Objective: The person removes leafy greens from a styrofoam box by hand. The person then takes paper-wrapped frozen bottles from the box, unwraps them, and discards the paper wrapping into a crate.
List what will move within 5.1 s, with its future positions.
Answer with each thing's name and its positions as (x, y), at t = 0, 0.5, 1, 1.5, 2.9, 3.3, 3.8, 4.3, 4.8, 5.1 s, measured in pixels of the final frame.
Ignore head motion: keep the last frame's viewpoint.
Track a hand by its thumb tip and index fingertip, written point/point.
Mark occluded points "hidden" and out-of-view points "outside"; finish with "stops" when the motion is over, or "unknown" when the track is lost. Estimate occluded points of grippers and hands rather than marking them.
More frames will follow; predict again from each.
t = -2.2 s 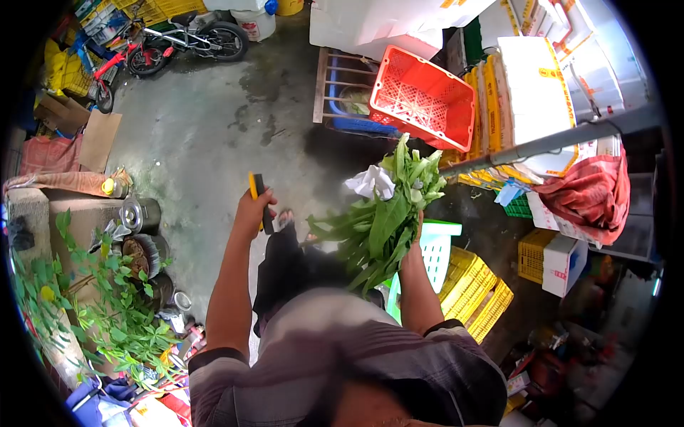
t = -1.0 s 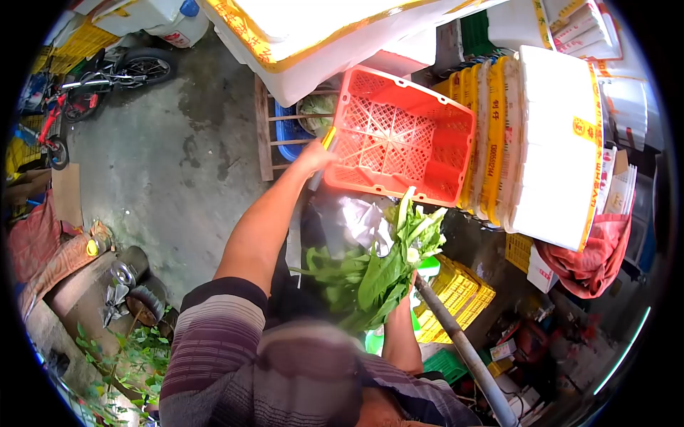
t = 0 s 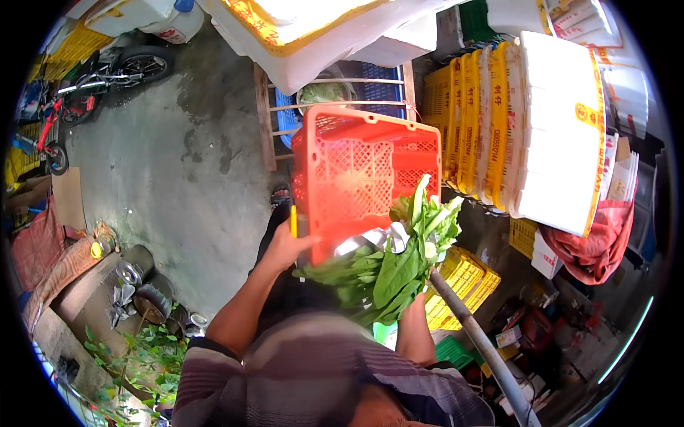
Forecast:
bunch of leafy greens: hidden hidden (350, 128) (345, 120) (352, 103) stops
crumpled white paper: hidden hidden hidden (327, 153) (349, 144) (355, 159) (344, 143) (338, 136) (344, 159) (334, 138)
red plastic crate: (367, 176) (251, 207) (204, 223) (220, 244) (225, 235) (222, 236) (228, 230) (232, 225) (230, 229) (233, 224)
yellow utility knife: (294, 221) (181, 286) (153, 311) (172, 320) hidden hidden hidden hidden hidden hidden
metal hook rod with black handle: (282, 238) (203, 298) hidden hidden hidden hidden hidden hidden hidden hidden
left hand: (318, 238)/(315, 226) (210, 290)/(200, 273) (171, 303)/(170, 296) (185, 312)/(191, 307) (190, 305)/(197, 301) (189, 303)/(194, 298) (195, 296)/(200, 292) (199, 292)/(204, 288) (197, 295)/(201, 290) (201, 291)/(205, 286)

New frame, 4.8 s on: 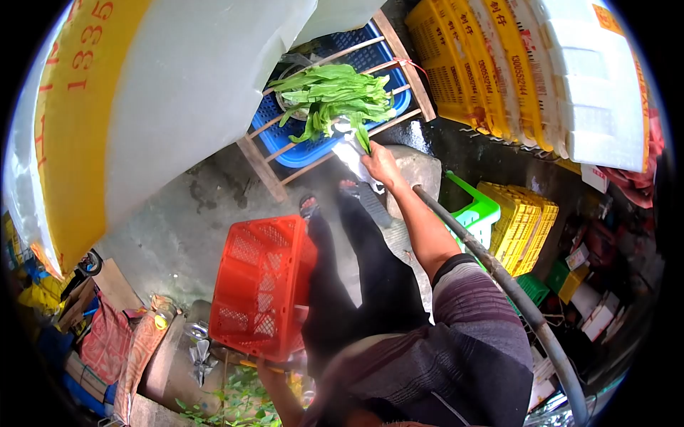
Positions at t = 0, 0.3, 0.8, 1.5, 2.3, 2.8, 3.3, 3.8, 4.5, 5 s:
bunch of leafy greens: (333, 94) (333, 94) (333, 94) (332, 93) (325, 102) (312, 96) stops
crumpled white paper: (354, 158) (334, 134) (340, 148) (345, 129) (347, 121) (348, 136) (357, 149) (361, 171) (376, 332) (409, 351)
red plastic crate: (263, 286) (262, 284) (261, 282) (260, 279) (260, 277) (260, 276) (260, 280) (247, 293) (242, 306) (277, 329)
yellow utility knife: hidden hidden hidden hidden hidden hidden (249, 358) (233, 359) (216, 341) (240, 358)
metal hook rod with black handle: hidden hidden hidden hidden hidden hidden hidden hidden (242, 347) (266, 360)
small green leaf piece: hidden hidden hidden hidden hidden (360, 134) (373, 136) (389, 169) (394, 316) (426, 342)
left hand: (260, 354)/(263, 345) (261, 352)/(264, 343) (260, 351)/(262, 342) (258, 348)/(261, 340) (260, 347)/(264, 338) (259, 344)/(261, 336) (263, 347)/(265, 340) (246, 347)/(246, 340) (231, 336)/(230, 329) (259, 354)/(254, 346)
right hand: (364, 158)/(366, 148) (341, 131)/(344, 128) (350, 148)/(352, 146) (353, 113)/(352, 107) (351, 111)/(351, 104) (363, 152)/(365, 144) (370, 155)/(368, 147) (374, 185)/(370, 165) (385, 333)/(385, 325) (412, 355)/(412, 349)

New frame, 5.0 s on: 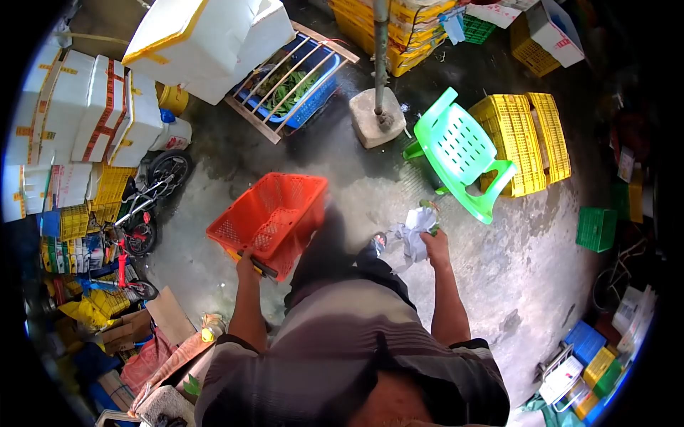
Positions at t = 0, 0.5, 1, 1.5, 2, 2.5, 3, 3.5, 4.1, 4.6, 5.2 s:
crumpled white paper: (416, 231) (463, 288) (466, 287) (452, 256) (424, 236) (422, 232) (417, 212) (403, 203) (395, 197) (388, 192) (274, 150)
red plastic crate: (269, 222) (315, 216) (338, 213) (299, 164) (283, 92) (289, 94) (285, 89) (290, 93) (298, 80) (295, 71) (297, 72)
yellow utility knife: (234, 255) (267, 236) (290, 230) (229, 206) (233, 138) (238, 146) (228, 134) (235, 141) (245, 126) (245, 122) (249, 156)
metal hook rod with black handle: (262, 267) (292, 256) (313, 255) (258, 229) (256, 152) (258, 158) (245, 142) (241, 139) (234, 124) (237, 124) (226, 143)
small green leaf piece: (430, 211) (473, 291) (476, 291) (464, 254) (437, 231) (429, 213) (420, 195) (404, 186) (394, 179) (394, 180) (258, 133)
left hand: (251, 248)/(251, 247) (288, 233)/(285, 230) (312, 234)/(308, 231) (254, 206)/(253, 203) (250, 133)/(248, 132) (250, 140)/(251, 139) (240, 127)/(240, 126) (245, 133)/(244, 135) (255, 116)/(254, 122) (254, 112)/(254, 117) (261, 145)/(264, 148)
right hand: (421, 235)/(421, 230) (464, 294)/(465, 289) (468, 294)/(468, 288) (454, 260)/(454, 257) (426, 241)/(428, 240) (425, 238)/(427, 236) (419, 214)/(421, 214) (405, 204)/(406, 204) (397, 196)/(398, 198) (391, 195)/(393, 195) (272, 150)/(272, 150)

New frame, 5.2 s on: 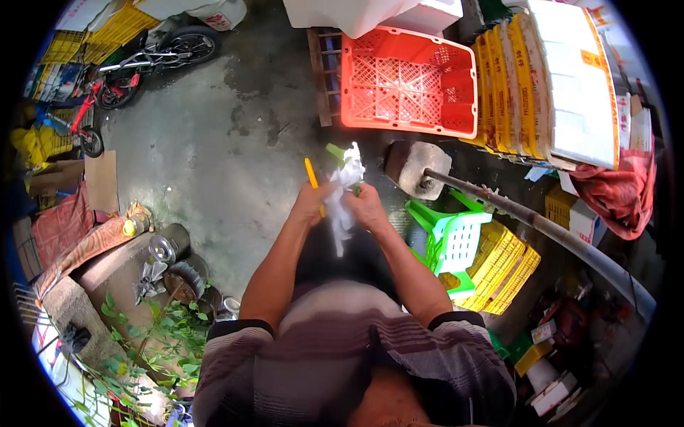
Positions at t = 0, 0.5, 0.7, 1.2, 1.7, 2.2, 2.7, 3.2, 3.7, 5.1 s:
crumpled white paper: (343, 194) (306, 158) (276, 142) (249, 171) (273, 165) (323, 217) (374, 338) (330, 365) (398, 375) (525, 341)
yellow utility knife: (311, 175) (253, 135) (228, 126) (208, 152) (232, 129) (317, 180) (412, 348) (459, 377) (496, 376) (567, 326)
metal hook rod with black handle: (286, 112) (262, 134) (236, 106) (229, 122) (251, 108) (316, 210) (417, 339) (453, 382) (490, 379) (565, 327)
small green leaf piece: (339, 155) (299, 115) (301, 74) (346, 64) hidden hidden hidden hidden hidden hidden
left hand: (336, 182)/(333, 178) (278, 134)/(274, 130) (249, 124)/(245, 122) (226, 148)/(224, 150) (250, 133)/(249, 132) (331, 200)/(329, 198) (405, 359)/(402, 352) (452, 384)/(450, 380) (491, 381)/(490, 378) (565, 329)/(563, 328)
right hand: (342, 193)/(339, 186) (306, 122)/(305, 125) (309, 84)/(306, 89) (342, 67)/(346, 71) (259, 115)/(264, 108) (345, 222)/(343, 215) (393, 364)/(392, 360) (352, 381)/(348, 381) (415, 387)/(414, 386) (535, 345)/(534, 343)

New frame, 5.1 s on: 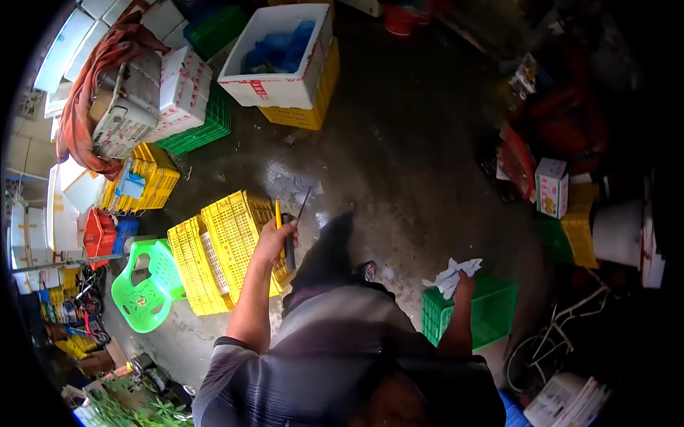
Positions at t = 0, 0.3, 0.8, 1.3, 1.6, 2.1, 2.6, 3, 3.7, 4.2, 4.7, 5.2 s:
crumpled white paper: (453, 275) (448, 210) (354, 57) (316, 49) (300, 48) (272, 77) stops
yellow utility knife: (278, 215) (282, 147) (283, 92) (293, 57) (295, 47) (300, 22) outside outside outside outside outside outside
metal hook rod with black handle: (298, 217) (286, 152) (297, 79) (298, 37) (291, 29) outside outside outside outside outside outside outside
yellow plastic crate: hidden (301, 0) (301, 0) (301, 0) (301, 0) (301, 0) (301, 0) (301, 0) (301, 0) (301, 0) (298, 1) (277, 3)
left hand: (295, 222)/(294, 225) (298, 153)/(297, 159) (297, 95)/(298, 102) (305, 53)/(307, 60) (307, 46)/(308, 51) (311, 19)/(313, 23) outside outside outside outside outside outside
right hand: (460, 271)/(463, 267) (448, 190)/(448, 188) (349, 30)/(348, 32) (308, 16)/(306, 20) (290, 23)/(291, 25) (300, 28)/(299, 34) (346, 8)/(341, 14) outside outside outside outside outside

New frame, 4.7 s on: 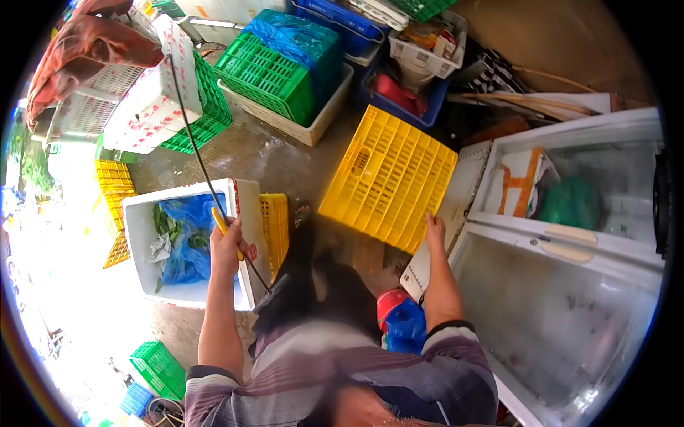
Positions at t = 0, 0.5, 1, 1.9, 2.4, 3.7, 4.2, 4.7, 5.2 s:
yellow utility knife: (220, 222) (208, 196) (188, 161) (230, 87) (245, 36) (222, 80) (222, 80) (222, 80) hidden
metal hook rod with black handle: (203, 171) (209, 158) (191, 103) (210, 62) (257, 22) (226, 36) stops
yellow plastic crate: (389, 178) (353, 154) (382, 94) (274, 49) stops
blue plastic liner bag: (192, 238) (192, 238) (192, 238) (192, 238) (192, 238) (199, 246) (210, 249) (225, 257) (225, 257)
left hand: (237, 219)/(236, 224) (222, 194)/(223, 198) (203, 157)/(204, 165) (242, 79)/(247, 82) (258, 30)/(253, 43) (221, 262)/(218, 262) (222, 292)/(224, 287) (216, 337)/(217, 339) (173, 304)/(171, 313)
right hand: (428, 214)/(428, 224) (396, 165)/(405, 171) (436, 18)/(435, 28) (307, 90)/(316, 87) (294, 38)/(301, 46) (207, 239)/(201, 237) (237, 212)/(238, 206) (185, 239)/(185, 236) (194, 221)/(195, 209)

